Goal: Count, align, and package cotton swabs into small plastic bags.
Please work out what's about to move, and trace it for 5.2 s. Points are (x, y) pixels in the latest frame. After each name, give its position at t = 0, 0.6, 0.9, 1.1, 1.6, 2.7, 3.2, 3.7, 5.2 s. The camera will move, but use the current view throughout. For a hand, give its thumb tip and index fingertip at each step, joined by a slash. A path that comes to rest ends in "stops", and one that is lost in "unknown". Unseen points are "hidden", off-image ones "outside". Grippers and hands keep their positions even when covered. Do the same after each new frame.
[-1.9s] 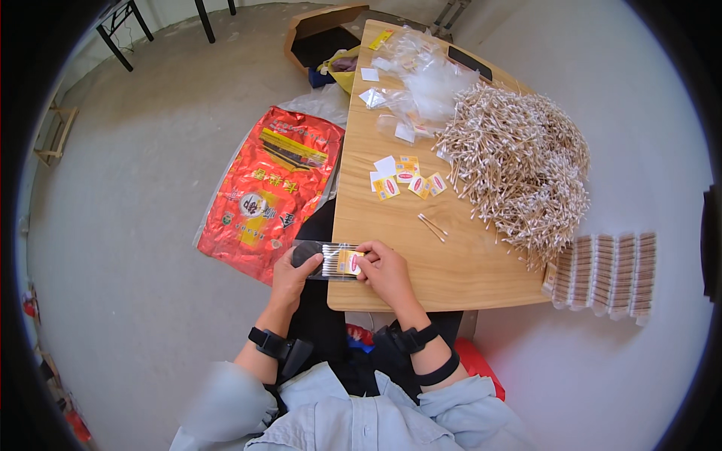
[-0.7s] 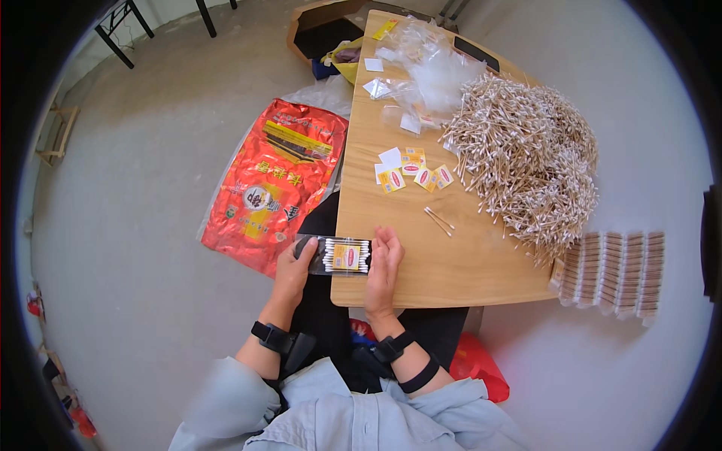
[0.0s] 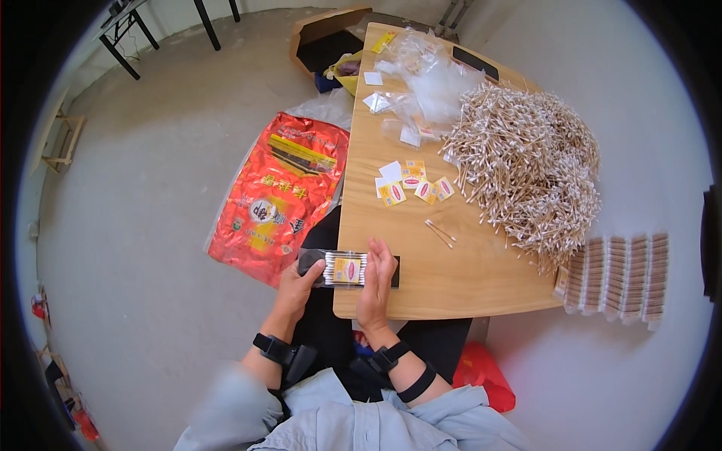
small row of cotton swabs: (440, 233) (440, 233) (441, 232) (442, 253) (445, 271) (446, 268) (448, 265) (447, 268) (445, 277)
left hand: (321, 261)/(324, 259) (296, 260)/(293, 253) (372, 294)/(374, 258) (425, 296)/(431, 257) (431, 316)/(439, 274) (427, 319)/(439, 273) (429, 319)/(439, 271) (429, 318)/(439, 272) (433, 307)/(432, 257)
right hand: (368, 262)/(379, 240) (386, 259)/(404, 240) (432, 242)/(442, 228) (433, 251)/(439, 243) (478, 216)/(484, 217) (477, 223)/(485, 220) (453, 264)/(458, 250) (459, 250)/(461, 247) (447, 281)/(451, 277)

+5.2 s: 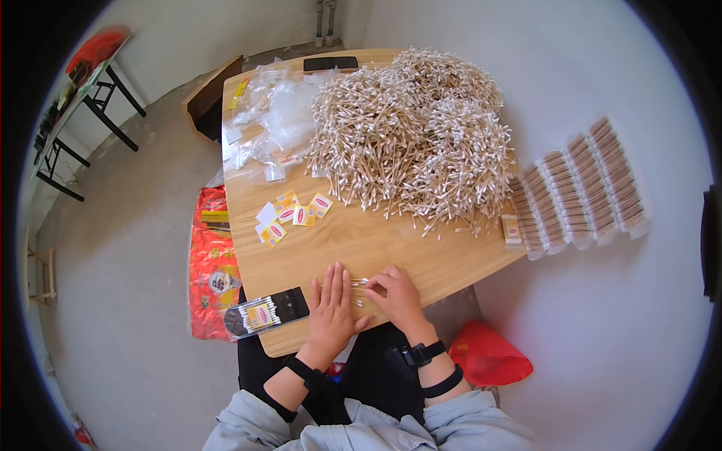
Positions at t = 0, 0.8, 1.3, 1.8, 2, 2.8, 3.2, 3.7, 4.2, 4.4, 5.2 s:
small row of cotton swabs: (353, 289) (356, 291) (355, 286) (362, 280) (366, 282) (364, 279) (362, 284) (361, 285) (361, 285) (358, 281) (343, 277)
right hand: (371, 288)/(374, 282) (406, 239)/(419, 227) (384, 236)/(385, 230) (379, 222)/(381, 206) (380, 217)/(384, 211) (373, 237)/(377, 222) (370, 254)/(368, 246) (378, 252)/(377, 235) (360, 249)/(360, 234) (356, 265)/(354, 253) (325, 271)/(327, 268)

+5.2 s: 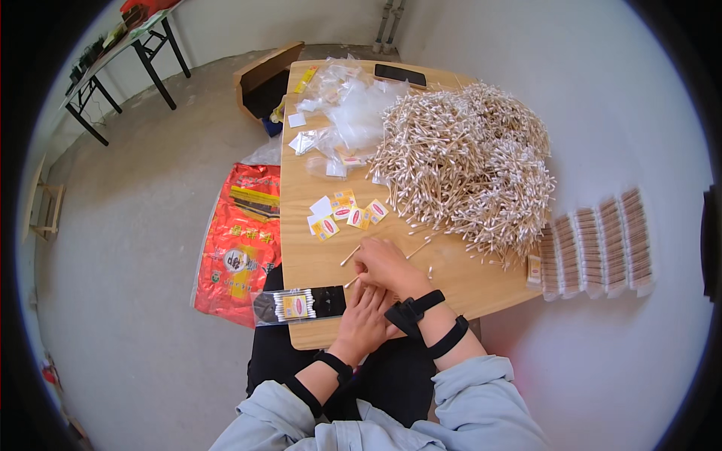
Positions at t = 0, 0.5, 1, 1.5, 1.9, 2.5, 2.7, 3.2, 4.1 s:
left hand: (400, 321)/(389, 287) (399, 319)/(392, 282) (398, 323)/(389, 279) (397, 318)/(379, 265) (395, 323)/(375, 268) (393, 322)/(379, 261) (389, 320)/(375, 255) (384, 328)/(366, 257) unknown
right hand: (362, 274)/(365, 271) (359, 248)/(362, 242) (413, 264)/(414, 256) (427, 280)/(430, 273) (407, 266)/(406, 255) (407, 248)/(410, 244) (394, 267)/(396, 255) (386, 273)/(390, 270) (385, 265)/(388, 265)

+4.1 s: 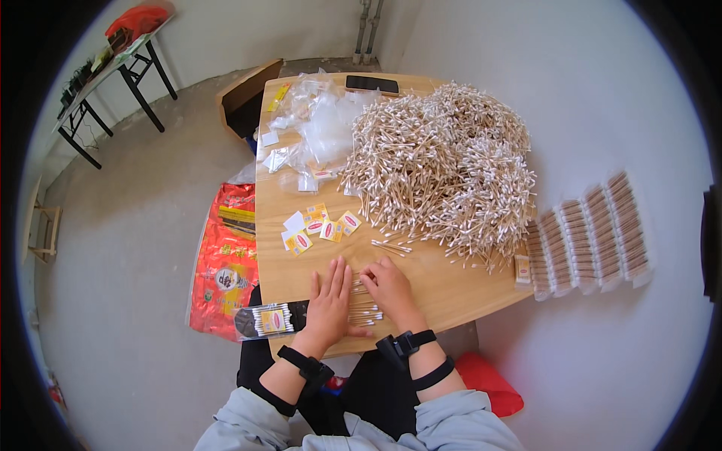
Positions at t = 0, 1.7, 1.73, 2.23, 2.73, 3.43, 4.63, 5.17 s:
right hand: (363, 276)/(366, 276) (378, 281)/(373, 262) (372, 285)/(368, 264) (367, 289)/(376, 272) (375, 279)/(377, 274) (372, 296)/(376, 290) (358, 286)/(365, 270) (360, 289)/(367, 278)

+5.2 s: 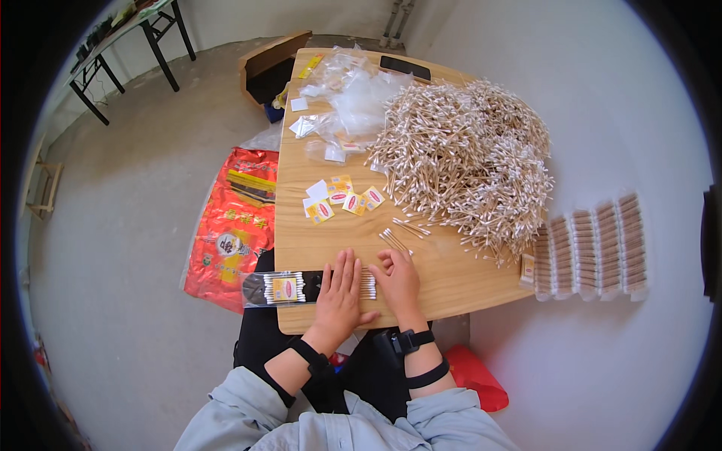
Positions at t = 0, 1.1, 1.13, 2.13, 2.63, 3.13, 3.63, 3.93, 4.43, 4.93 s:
small row of cotton swabs: (363, 284) (359, 283) (358, 283) (334, 285) (336, 281) (340, 281) (340, 282) (341, 280) (341, 279) (334, 277)
left hand: (376, 315)/(355, 260) (371, 312)/(350, 259) (367, 311)/(347, 259) (350, 316)/(326, 265) (349, 322)/(324, 271) (351, 322)/(326, 269) (351, 324)/(327, 271) (352, 324)/(327, 270) (352, 321)/(328, 267) (345, 316)/(323, 263)
right hand: (373, 267)/(381, 257) (390, 262)/(383, 250) (383, 264)/(376, 251) (347, 255)/(354, 233) (377, 246)/(385, 229) (384, 250)/(388, 233) (368, 256)/(366, 242) (362, 258)/(365, 244) unknown

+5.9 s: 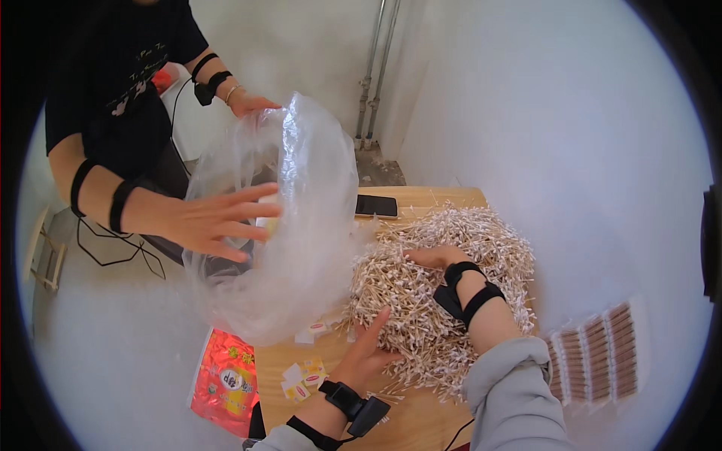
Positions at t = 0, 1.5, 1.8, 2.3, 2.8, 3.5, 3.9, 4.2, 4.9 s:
large clump of cotton swabs: (404, 300) (469, 281) (502, 281) (497, 224) (310, 268) stops
left hand: (393, 331)/(382, 308) (481, 338)/(411, 296) (501, 349)/(454, 291) (489, 314)/(422, 238) (319, 298)/(277, 266) (459, 408)/(430, 348) (450, 378)/(415, 328) (380, 432)/(367, 387) outside/(272, 434)
right hand: (399, 253)/(410, 254) (495, 296)/(489, 283) (528, 306)/(514, 292) (504, 257)/(489, 247) (337, 260)/(344, 256) (512, 351)/(516, 346) (482, 342)/(490, 335) (497, 353)/(500, 341) (373, 431)/(381, 418)

